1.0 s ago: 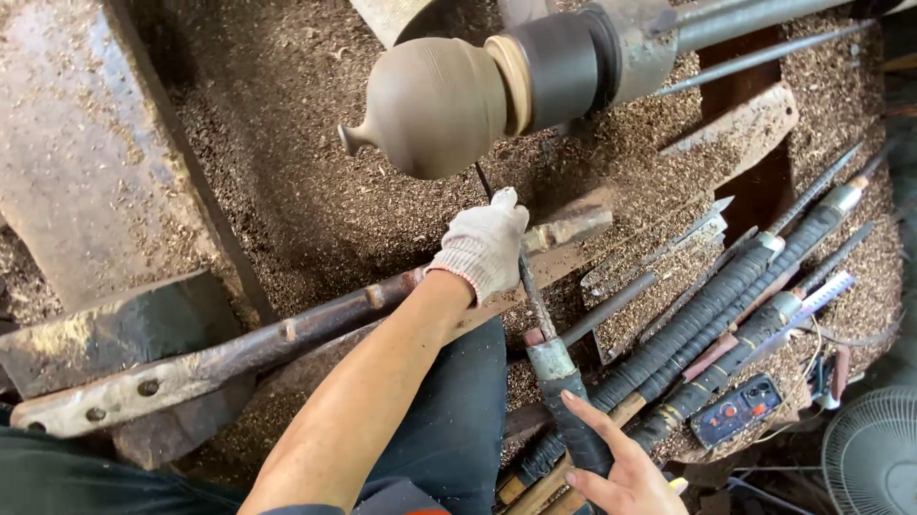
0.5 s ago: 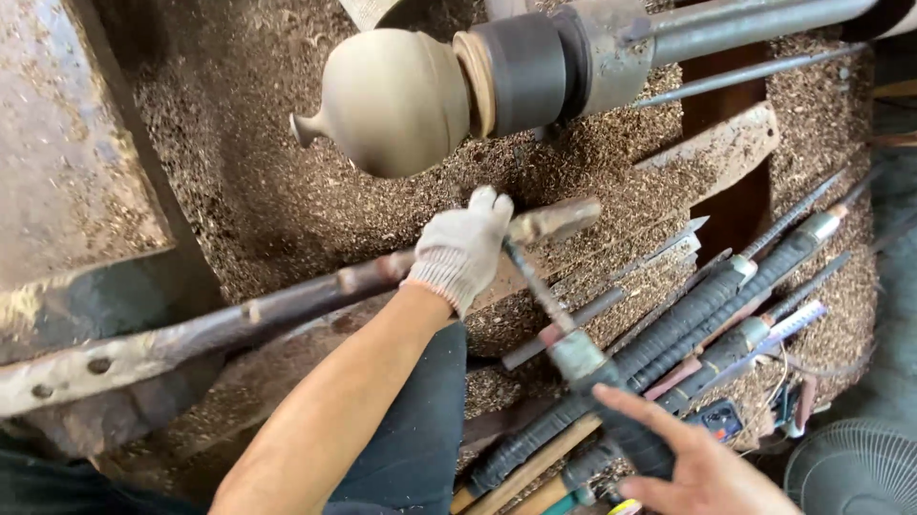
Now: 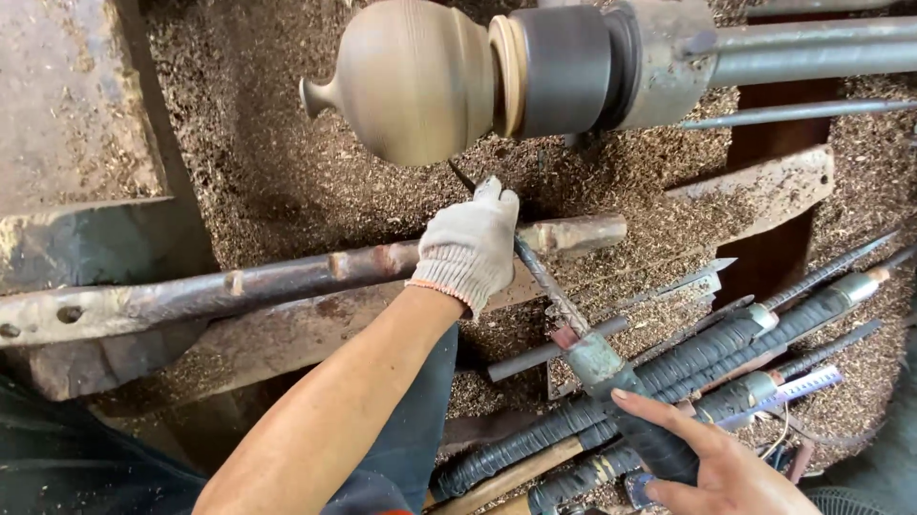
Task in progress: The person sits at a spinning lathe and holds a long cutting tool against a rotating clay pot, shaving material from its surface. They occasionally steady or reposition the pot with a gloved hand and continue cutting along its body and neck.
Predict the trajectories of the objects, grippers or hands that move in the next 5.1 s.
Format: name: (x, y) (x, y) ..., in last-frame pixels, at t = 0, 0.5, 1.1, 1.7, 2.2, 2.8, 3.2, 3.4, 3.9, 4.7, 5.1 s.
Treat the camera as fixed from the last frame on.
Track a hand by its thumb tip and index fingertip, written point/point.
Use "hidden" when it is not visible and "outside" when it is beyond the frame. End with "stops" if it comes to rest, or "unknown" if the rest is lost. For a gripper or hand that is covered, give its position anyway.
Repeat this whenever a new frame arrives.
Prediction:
long turning chisel with black wrapped handle: (589, 351) (571, 359) (553, 362) (542, 359) (530, 364) (588, 352) (578, 354) (572, 355) (556, 356) (545, 361) (532, 360)
right hand: (651, 493)/(622, 405) (612, 500)/(597, 416) (578, 502)/(571, 419) (558, 490)/(557, 420) (530, 495)/(536, 420) (643, 488)/(616, 404) (623, 494)/(598, 405) (612, 493)/(591, 409) (582, 498)/(574, 418) (557, 498)/(557, 421) (536, 501)/(538, 426)

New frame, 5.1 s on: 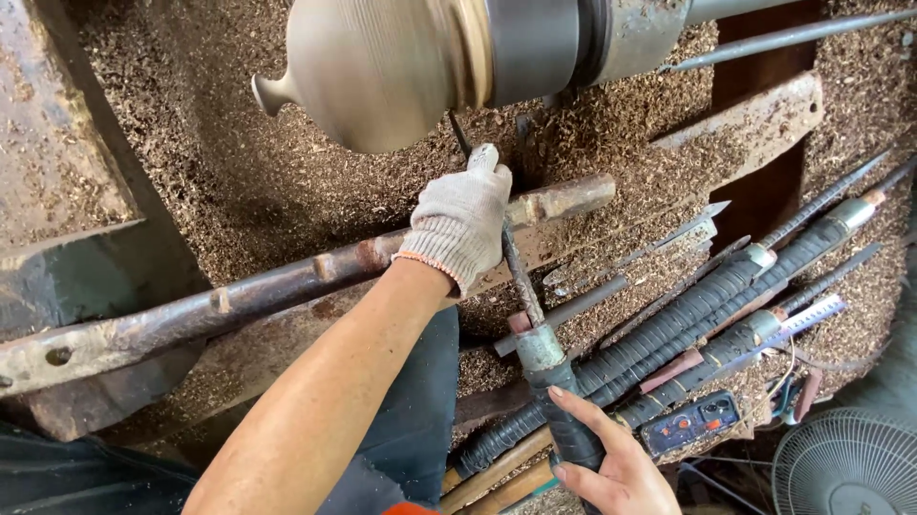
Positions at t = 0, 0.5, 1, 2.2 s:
right hand: (558, 475)/(554, 401) (577, 474)/(564, 386) (572, 474)/(566, 400) (576, 465)/(567, 393)

